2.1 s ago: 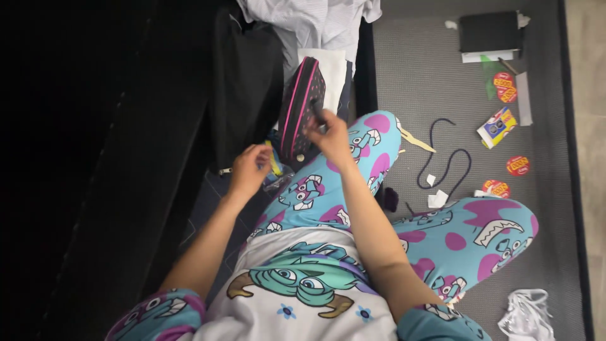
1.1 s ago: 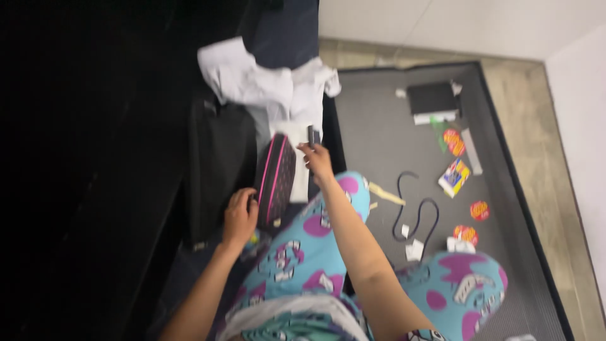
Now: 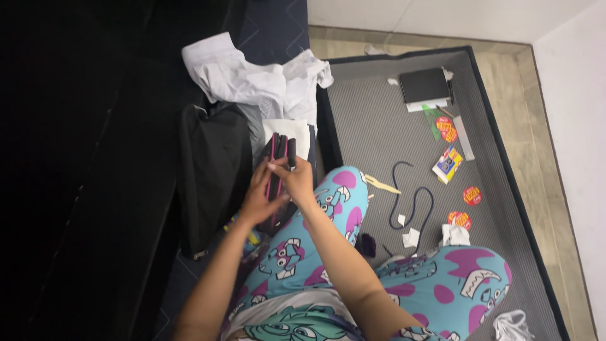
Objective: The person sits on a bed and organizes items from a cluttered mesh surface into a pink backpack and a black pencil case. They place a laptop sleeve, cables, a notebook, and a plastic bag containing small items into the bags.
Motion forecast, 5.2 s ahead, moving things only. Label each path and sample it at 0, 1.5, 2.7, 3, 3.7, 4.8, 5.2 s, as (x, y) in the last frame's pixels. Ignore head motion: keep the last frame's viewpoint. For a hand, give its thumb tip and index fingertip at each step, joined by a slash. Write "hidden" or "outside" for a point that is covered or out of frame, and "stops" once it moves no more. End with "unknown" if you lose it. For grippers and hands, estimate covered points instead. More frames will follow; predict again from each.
black pencil case with pink trim: (277, 178) (271, 165) (273, 158) (272, 159) (273, 176) (264, 159) (264, 159)
black marker: (292, 154) (278, 147) (278, 147) (278, 147) hidden hidden hidden
left hand: (287, 195)/(271, 160) (254, 180)/(253, 161) (252, 215)/(256, 204) (262, 209)/(257, 210) (266, 223)/(258, 217) (402, 187)/(399, 179) (400, 185)/(396, 174)
right hand: (270, 165)/(273, 165) (259, 204)/(257, 190) (262, 207)/(258, 217) (263, 209)/(257, 223) (293, 118)/(277, 119) (384, 217)/(386, 216) (385, 224)/(388, 226)

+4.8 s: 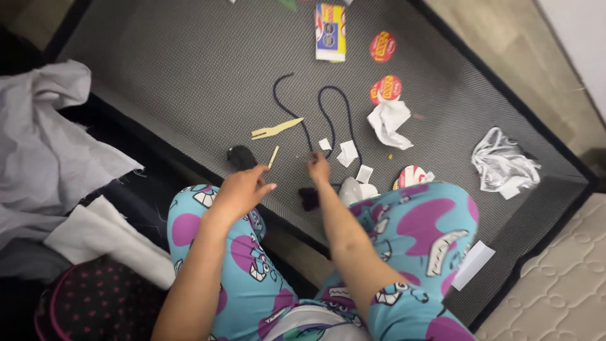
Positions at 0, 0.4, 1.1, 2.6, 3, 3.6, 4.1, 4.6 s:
black face mask: (241, 157) (241, 157) (233, 149) (249, 156) (265, 144) (295, 193) stops
forked wooden piece: (276, 129) (276, 129) (276, 129) (276, 129) (276, 129) (253, 142) (241, 152) (263, 159)
small wooden stick: (273, 157) (273, 157) (273, 157) (273, 157) (273, 157) (273, 157) (248, 169) (259, 168)
left hand: (274, 187)/(267, 169) (270, 185)/(259, 165) (264, 198)/(256, 200) (216, 130)/(211, 120) (187, 132)/(179, 121) (197, 125)/(194, 119) (202, 120)/(202, 115) (238, 127)/(241, 124)
right hand: (308, 159)/(310, 154) (314, 165)/(318, 163) (243, 167)/(230, 136) (301, 156)/(303, 147) (309, 152)/(312, 145) (278, 165)/(273, 150) (274, 182)/(260, 168) (283, 126)/(285, 109)

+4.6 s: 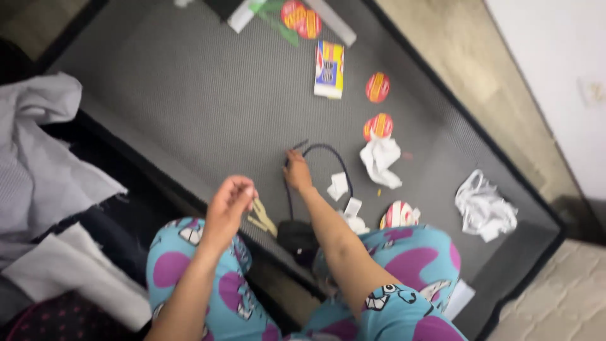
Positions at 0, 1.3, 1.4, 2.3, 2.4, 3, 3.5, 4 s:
black notebook: (223, 8) (223, 8) (223, 8) (256, 39) (255, 56) (259, 110) (287, 100) (287, 100)
white Tostao paper strip: (245, 13) (245, 13) (245, 13) (283, 61) (282, 78) (288, 125) (308, 115) (308, 115)
left hand: (249, 191)/(252, 186) (256, 159)/(257, 155) (253, 114)/(250, 115) (258, 90)/(256, 62) (258, 106)/(255, 79) (270, 157)/(261, 133) (308, 14)/outside (301, 18)/outside
right hand: (284, 166)/(287, 149) (291, 159)/(299, 109) (291, 159)/(300, 109) (294, 161)/(302, 111) (294, 162)/(302, 112) (295, 160)/(302, 118) (302, 158)/(310, 113) (304, 158)/(312, 113)

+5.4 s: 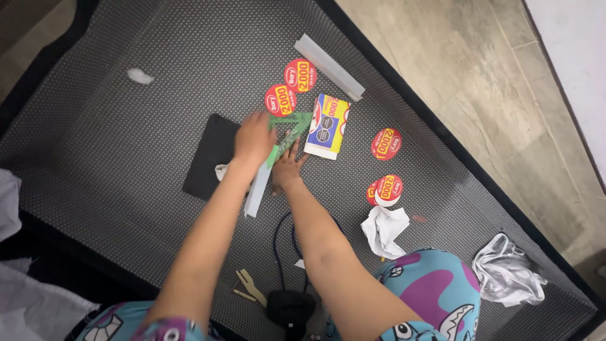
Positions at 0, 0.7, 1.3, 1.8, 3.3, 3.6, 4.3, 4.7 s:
white Tostao paper strip: (259, 186) (259, 186) (263, 179) (249, 233) (270, 270) stops
green set square: (289, 131) (289, 131) (288, 146) (270, 139) (270, 139) (269, 137) (281, 168) (231, 221)
long grey-white folded strip: (329, 67) (340, 139) (335, 142) stops
round red price sticker: (300, 75) (294, 110) (281, 115) stops
left hand: (273, 132)/(268, 113) (329, 143)/(328, 140) (273, 157)/(262, 147) (240, 209)/(232, 198) (229, 236)/(223, 215) (233, 235)/(228, 218) (223, 222)/(219, 209) (230, 340)/(229, 321)
right hand: (276, 194)/(279, 140) (278, 192)/(272, 146) (275, 192)/(276, 141) (273, 189)/(276, 132) (289, 241)/(289, 228) (269, 164)/(265, 139) (277, 176)/(273, 165) (269, 180)/(265, 171)

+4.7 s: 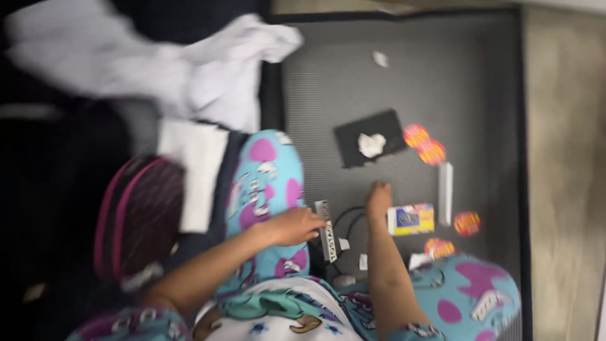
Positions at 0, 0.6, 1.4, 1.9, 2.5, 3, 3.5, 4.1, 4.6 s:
black pencil case with pink trim: (140, 220) (175, 208) (186, 215) (181, 225) (224, 172) (225, 173) (233, 184) stops
green set square: (372, 178) (311, 146) (172, 230) (157, 216) (248, 163) (253, 182) (171, 230) (158, 216) (188, 199)
left hand: (314, 237)/(324, 226) (130, 181)/(133, 174) (174, 172)/(167, 165) (155, 186)/(147, 179) (163, 238)/(156, 236) (182, 184)/(188, 185) (195, 192)/(206, 181) (189, 188)/(206, 182) (189, 191)/(202, 180)
right hand: (373, 192)/(376, 185) (331, 134)/(335, 115) (174, 188)/(169, 173) (178, 208)/(164, 171) (253, 161)/(257, 139) (269, 171)/(269, 149) (220, 198)/(214, 195) (210, 166)/(201, 166) (225, 153)/(217, 150)

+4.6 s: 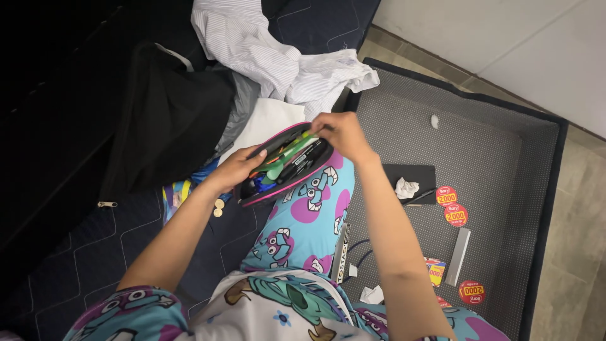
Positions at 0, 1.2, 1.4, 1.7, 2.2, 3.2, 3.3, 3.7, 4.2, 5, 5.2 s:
black pencil case with pink trim: (284, 165) (281, 166) (285, 167) (286, 166) (281, 149) stops
black pen: (420, 196) (420, 196) (420, 196) (420, 196) (420, 196) (407, 194) (412, 189) (390, 131) (273, 175) hidden hidden
tan pen: (409, 206) (409, 206) (409, 206) (409, 206) (409, 206) (409, 206) (409, 206) (409, 206) (409, 206) (409, 206) (400, 196)
left hand: (266, 153)/(273, 151) (267, 152)/(273, 146) (274, 157)/(276, 138) (289, 163)/(283, 129) (397, 218)/(404, 204) (372, 217)/(376, 206) (372, 217)/(375, 205) (369, 226)/(368, 217) (350, 208)/(348, 201) (356, 233)/(363, 224) (360, 230)/(364, 220)
right hand: (315, 133)/(312, 128) (289, 146)/(288, 143) (290, 148)/(291, 146) (301, 151)/(296, 143) (391, 180)/(392, 174) (390, 201)/(395, 200) (398, 198)/(402, 199) (417, 147)/(420, 141) (286, 167)/(282, 161) (393, 198)/(403, 190) (383, 204)/(398, 194)

